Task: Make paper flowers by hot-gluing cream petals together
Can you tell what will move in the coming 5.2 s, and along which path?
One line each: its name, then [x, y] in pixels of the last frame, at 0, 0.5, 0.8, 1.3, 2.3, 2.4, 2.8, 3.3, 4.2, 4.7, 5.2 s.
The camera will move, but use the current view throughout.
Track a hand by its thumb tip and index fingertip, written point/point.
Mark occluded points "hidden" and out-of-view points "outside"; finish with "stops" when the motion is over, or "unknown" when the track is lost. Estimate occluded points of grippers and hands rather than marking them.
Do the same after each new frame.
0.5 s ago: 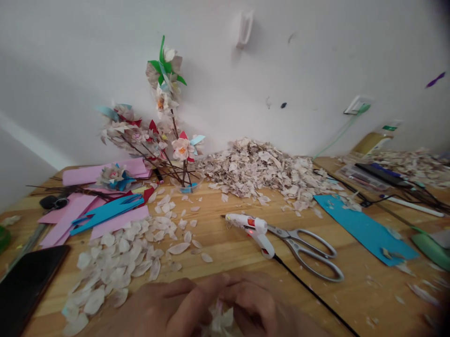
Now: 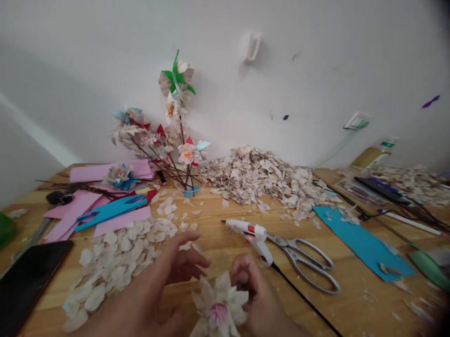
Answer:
cream paper flower with pink center: [219, 309] [218, 294] [216, 294] [215, 287] [205, 288] [203, 288] [198, 285] [192, 296] stops
cream petal: hidden hidden hidden hidden hidden hidden hidden hidden hidden [148, 221] [214, 275]
left hand: [179, 307]/[198, 239] [187, 281]/[192, 234] [185, 283]/[194, 233] [182, 262]/[184, 224] [134, 200]/[132, 198] [139, 203]/[136, 203] unknown
right hand: [220, 310]/[231, 283] [219, 280]/[237, 263] [217, 280]/[236, 264] [211, 281]/[232, 262] [215, 287]/[212, 248] [218, 287]/[212, 248] [223, 292]/[211, 246] [226, 295]/[217, 250] [241, 256]/[238, 257] [237, 259]/[236, 250] [222, 290]/[228, 251]

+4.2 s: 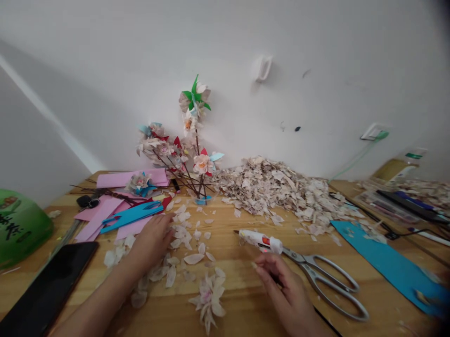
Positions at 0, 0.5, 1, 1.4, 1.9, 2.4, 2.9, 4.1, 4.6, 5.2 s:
white hot glue gun: [263, 242] [263, 242] [263, 242] [263, 242] [263, 242] [264, 243] [274, 253] [265, 268] stops
cream petal: hidden [166, 226] [232, 284] [228, 288] [216, 276] [206, 256] [200, 244] [206, 248] stops
left hand: [172, 230]/[178, 218] [173, 224]/[175, 212] [203, 283]/[221, 285] [226, 294]/[223, 246] [226, 285]/[215, 246] [218, 255]/[206, 236] [207, 242]/[199, 239] [212, 249]/[204, 244] stops
right hand: [257, 267]/[254, 269] [254, 270]/[252, 261] [241, 299]/[244, 261] [240, 295]/[244, 269] [252, 289]/[261, 262] [261, 258]/[263, 234] [258, 262]/[254, 257] [252, 278]/[240, 261] stops

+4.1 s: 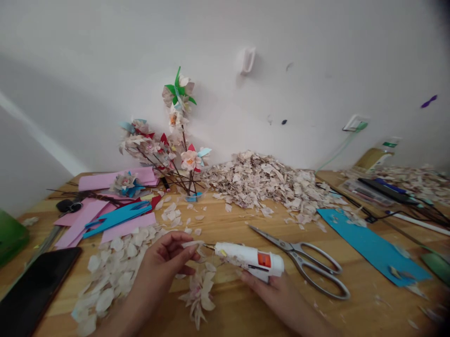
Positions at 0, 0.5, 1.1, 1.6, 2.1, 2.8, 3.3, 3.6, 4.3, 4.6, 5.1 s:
cream paper flower with pink center: [199, 294] [199, 294] [199, 294] [199, 294] [199, 294] [199, 294] [212, 284] [232, 271] [232, 273] [230, 276] [230, 276]
white hot glue gun: [251, 259] [251, 259] [252, 260] [250, 259] [250, 237] [248, 234] stops
cream petal: [193, 244] [192, 245] [193, 246] [193, 246] [187, 244] [183, 236] [183, 235] [188, 242] [204, 268] [205, 270] hidden
left hand: [198, 245]/[191, 241] [200, 245]/[193, 243] [200, 247]/[193, 243] [201, 249]/[192, 243] [184, 240]/[183, 232] [182, 238]/[180, 230] [185, 239]/[182, 231] [191, 242]/[185, 232] [215, 265]/[198, 240] [216, 271]/[201, 243] [209, 262]/[202, 241]
right hand: [238, 270]/[228, 255] [238, 270]/[226, 255] [238, 271]/[229, 254] [239, 273]/[230, 257] [243, 245]/[241, 233] [227, 282]/[231, 268] [211, 285]/[232, 266] [225, 267]/[240, 246] [224, 274]/[242, 249] [223, 278]/[240, 252] [224, 281]/[242, 254]

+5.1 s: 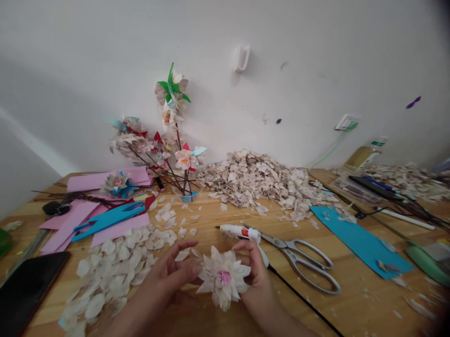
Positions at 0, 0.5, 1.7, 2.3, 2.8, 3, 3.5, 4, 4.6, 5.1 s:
cream paper flower with pink center: [224, 278] [223, 277] [223, 264] [224, 263] [226, 262] [228, 263] [228, 267] [223, 278] [214, 299] [210, 301]
left hand: [203, 263]/[196, 242] [203, 262]/[202, 250] [208, 296]/[194, 237] [212, 304]/[196, 240] [209, 290]/[191, 245] [211, 297]/[192, 245] [196, 298]/[190, 238] [204, 262]/[183, 230] [199, 256]/[198, 246] [206, 268]/[203, 256]
right hand: [219, 281]/[236, 253] [218, 279]/[235, 255] [223, 269]/[243, 252] [224, 265]/[246, 252] [225, 265]/[247, 250] [225, 267]/[247, 252] [223, 274]/[248, 255] [222, 282]/[242, 266] [211, 303]/[221, 257] [211, 304]/[216, 254]

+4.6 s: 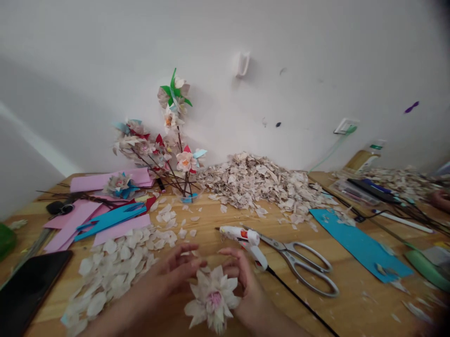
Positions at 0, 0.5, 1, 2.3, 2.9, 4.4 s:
cream paper flower with pink center: [214, 299] [209, 301] [211, 295] [204, 305] [198, 292] [198, 292]
left hand: [199, 256]/[198, 246] [206, 268]/[203, 256] [201, 257]/[197, 255] [160, 219]/[158, 213] [145, 250]/[155, 242] unknown
right hand: [210, 303]/[221, 257] [210, 304]/[216, 255] [208, 300]/[219, 253] [216, 320]/[208, 255] [244, 305]/[218, 248] [258, 230]/[247, 232]

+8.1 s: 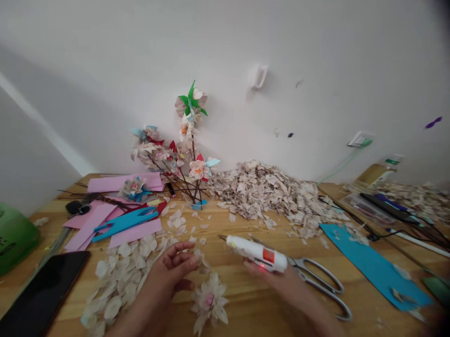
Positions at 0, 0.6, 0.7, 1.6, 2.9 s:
white hot glue gun: [258, 255] [256, 284] stops
cream petal: [196, 255] [200, 261] stops
right hand: [246, 264]/[242, 256] [241, 298]/[244, 301] stops

